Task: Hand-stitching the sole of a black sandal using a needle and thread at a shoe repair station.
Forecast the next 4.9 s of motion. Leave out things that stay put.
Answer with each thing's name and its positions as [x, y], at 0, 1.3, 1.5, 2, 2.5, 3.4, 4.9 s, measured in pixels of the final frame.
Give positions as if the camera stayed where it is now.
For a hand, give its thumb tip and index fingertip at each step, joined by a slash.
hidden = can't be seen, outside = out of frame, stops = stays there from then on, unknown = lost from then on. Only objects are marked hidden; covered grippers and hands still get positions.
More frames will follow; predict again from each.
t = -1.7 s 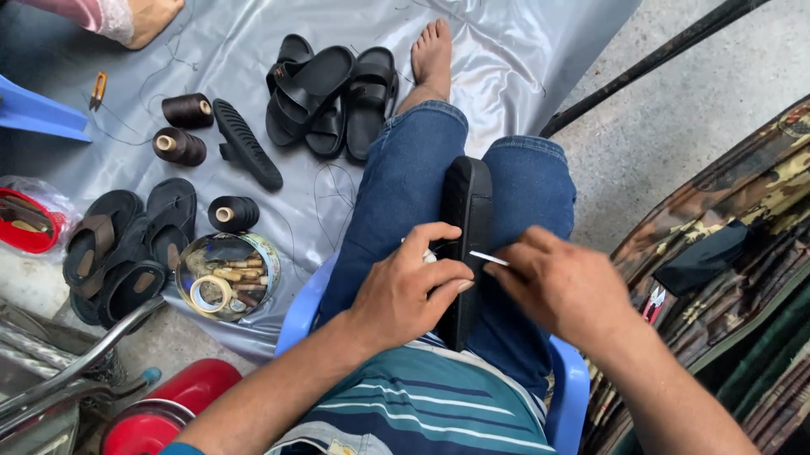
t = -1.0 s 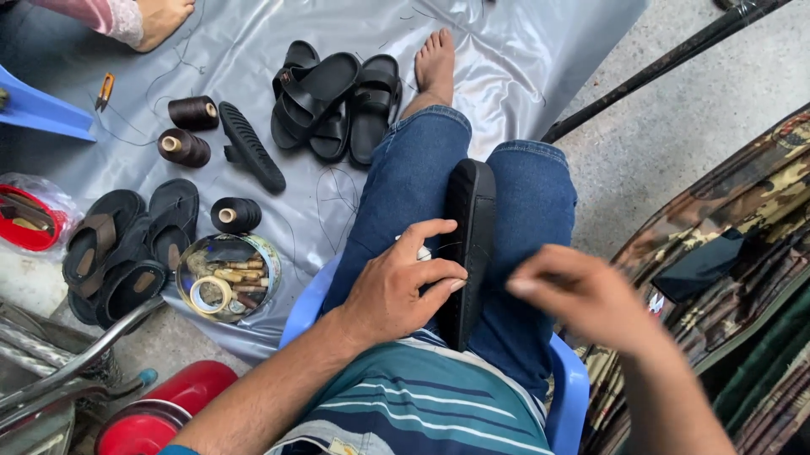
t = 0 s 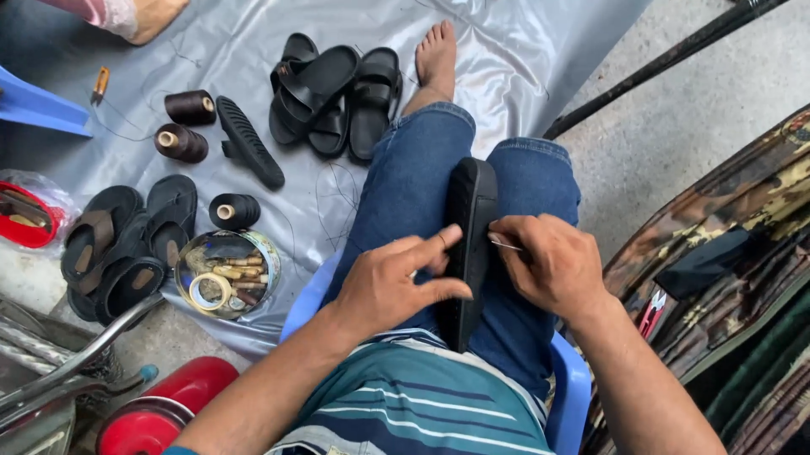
stitching awl needle: [506, 245] [485, 237] [485, 238] [478, 238] [479, 232] [490, 240] hidden
left hand: [459, 284]/[456, 228] [466, 267]/[459, 242] [465, 267]/[459, 242] [461, 266]/[460, 244] [464, 267]/[466, 242] [438, 255]/[493, 218] [453, 272]/[462, 258]
right hand: [498, 235]/[496, 228] [523, 258]/[485, 232] [520, 261]/[483, 230] [505, 251]/[478, 229] [494, 240]/[487, 231] [511, 260]/[489, 230] [735, 170]/[738, 164]

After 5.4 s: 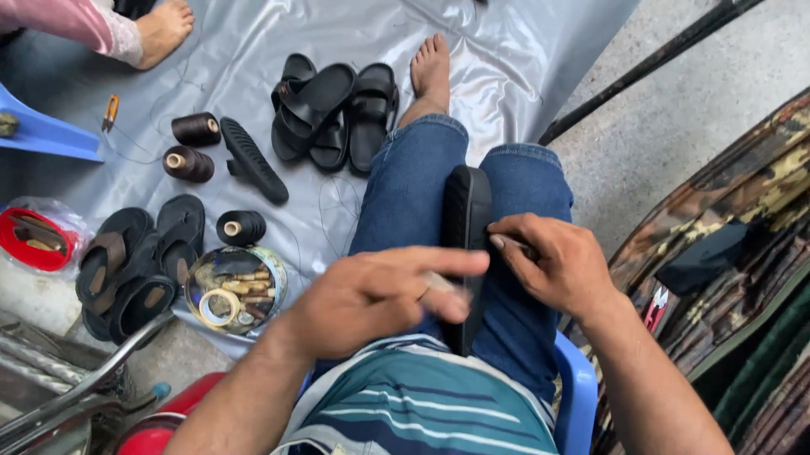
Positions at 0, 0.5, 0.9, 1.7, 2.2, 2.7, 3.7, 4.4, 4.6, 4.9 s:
stitching awl needle: [513, 241] [516, 252] [480, 234] [478, 234] [462, 236] [478, 234] [480, 247] [480, 236] [477, 235] [473, 233]
black stitching thread: [424, 291] hidden hidden hidden hidden hidden hidden hidden hidden [455, 249]
left hand: [428, 315]/[453, 299] [399, 237]/[416, 226] [457, 260]/[449, 236] [463, 260]/[461, 242] [453, 262]/[446, 244] [435, 263]/[444, 251] [445, 255]/[454, 216] [460, 264]/[455, 252] [460, 263]/[454, 256] [460, 263]/[447, 253]
right hand: [499, 244]/[493, 232] [507, 274]/[492, 233] [520, 254]/[479, 229] [507, 252]/[479, 228] [489, 245]/[463, 231] [495, 246]/[482, 231] [520, 266]/[484, 236] [517, 255]/[481, 228] [506, 258]/[478, 227] [499, 245]/[475, 232]

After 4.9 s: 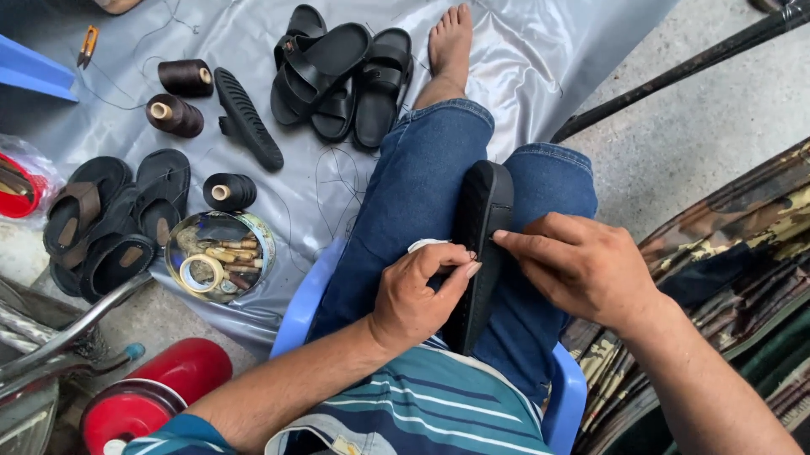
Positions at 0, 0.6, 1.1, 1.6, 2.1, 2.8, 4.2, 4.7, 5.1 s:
black slide sandal: [478, 255] [479, 257] [479, 261] [488, 271] [487, 262] [504, 270] [482, 261] stops
stitching awl needle: [494, 238] [497, 240] [523, 252] [550, 263] [527, 251] [529, 228] [504, 231] [500, 232] [497, 231]
black stitching thread: [472, 253] [464, 238] [492, 248] [524, 258] [489, 259] [460, 271] hidden hidden hidden
left hand: [475, 267]/[465, 257] [451, 240]/[437, 221] [456, 252]/[505, 218] [508, 256]/[513, 251] [489, 281]/[491, 276] [464, 313]/[483, 315] [483, 263]/[476, 237] stops
right hand: [520, 254]/[496, 237] [509, 258]/[499, 234] [565, 284]/[530, 229] [565, 290]/[549, 222] [528, 278]/[529, 269] [519, 234]/[515, 222] [544, 258]/[505, 228] [529, 255]/[504, 223] [513, 238]/[508, 229]

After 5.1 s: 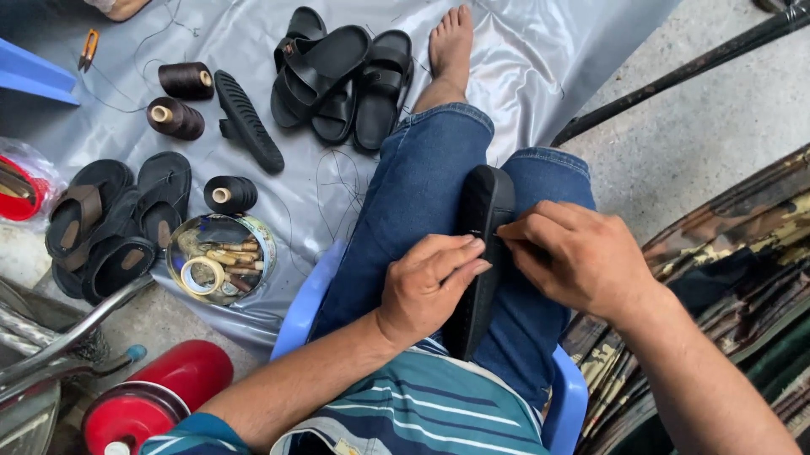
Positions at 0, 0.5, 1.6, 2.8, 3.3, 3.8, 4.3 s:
black slide sandal: [478, 260] [481, 261] [486, 270] [488, 281] [481, 266] stops
stitching awl needle: [497, 235] [509, 235] [540, 238] [545, 217] [552, 229] [507, 232] [501, 227]
black stitching thread: hidden hidden [525, 245] [428, 281] hidden hidden hidden
left hand: [483, 264]/[481, 245] [451, 263]/[460, 263] [511, 248]/[512, 239] [478, 317]/[489, 288] [410, 220]/[422, 226] [491, 263]/[481, 230] [488, 261]/[479, 235]
right hand: [514, 243]/[509, 234] [530, 258]/[513, 231] [534, 262]/[518, 246] [517, 221]/[515, 214] [538, 253]/[531, 226] [548, 249]/[506, 224] [542, 254]/[506, 222]

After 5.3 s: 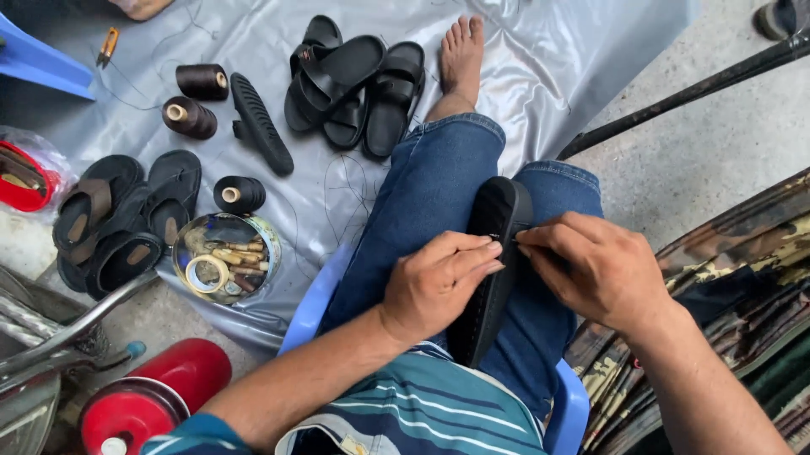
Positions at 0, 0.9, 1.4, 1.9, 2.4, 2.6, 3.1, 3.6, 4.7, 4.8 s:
stitching awl needle: [516, 241] [516, 243] [510, 236] [561, 234] [545, 236] [547, 237] [554, 239] [548, 226] [515, 228] [514, 227]
black stitching thread: hidden hidden hidden [547, 241] [505, 240] [519, 284] hidden hidden hidden hidden
left hand: [495, 264]/[496, 245] [469, 264]/[528, 218] [475, 252]/[529, 215] [526, 259]/[533, 231] [509, 267]/[511, 260] [498, 278]/[507, 273] [465, 255]/[473, 254] [471, 251]/[497, 216] [495, 260]/[490, 230] [495, 260]/[490, 230]
right hand: [528, 248]/[526, 238] [537, 265]/[521, 234] [539, 266]/[518, 232] [602, 278]/[569, 222] [541, 252]/[550, 250] [554, 265]/[546, 264] [546, 251]/[541, 232] [535, 230]/[527, 218] [559, 250]/[516, 224] [559, 249]/[516, 223]

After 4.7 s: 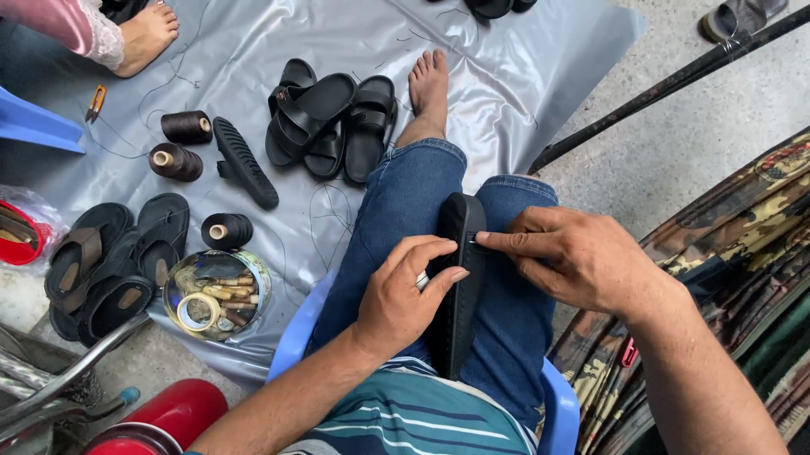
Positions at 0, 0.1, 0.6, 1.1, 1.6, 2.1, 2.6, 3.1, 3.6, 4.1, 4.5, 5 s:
black slide sandal: [456, 284] [456, 284] [460, 285] [455, 271] [460, 283] [460, 289] [464, 289] [464, 293] [467, 299] [468, 293] [464, 294] [471, 309]
stitching awl needle: [476, 240] [475, 240] [480, 241] [467, 234] [480, 241] [475, 244] [476, 242] [475, 244] [524, 244] [493, 252] [498, 247] [505, 240]
black stitching thread: hidden hidden hidden hidden hidden hidden hidden hidden [515, 246] [473, 261] hidden hidden
left hand: [461, 272]/[452, 244] [462, 272]/[452, 244] [463, 271]/[462, 248] [458, 272]/[450, 245] [408, 275]/[415, 271] [449, 257]/[450, 230] [436, 259]/[452, 198] [436, 263]/[485, 219] [494, 275]/[502, 237] [472, 279]/[479, 271] [447, 279]/[465, 250] [452, 309]/[464, 289]
right hand: [519, 257]/[476, 236] [519, 256]/[476, 235] [511, 265]/[483, 236] [489, 244]/[473, 233] [495, 264]/[483, 240] [499, 267]/[478, 240] [507, 267]/[480, 240] [518, 284]/[481, 240] [565, 285]/[528, 235] [499, 269]/[511, 263] [572, 225]/[583, 193] [500, 241]/[492, 228]

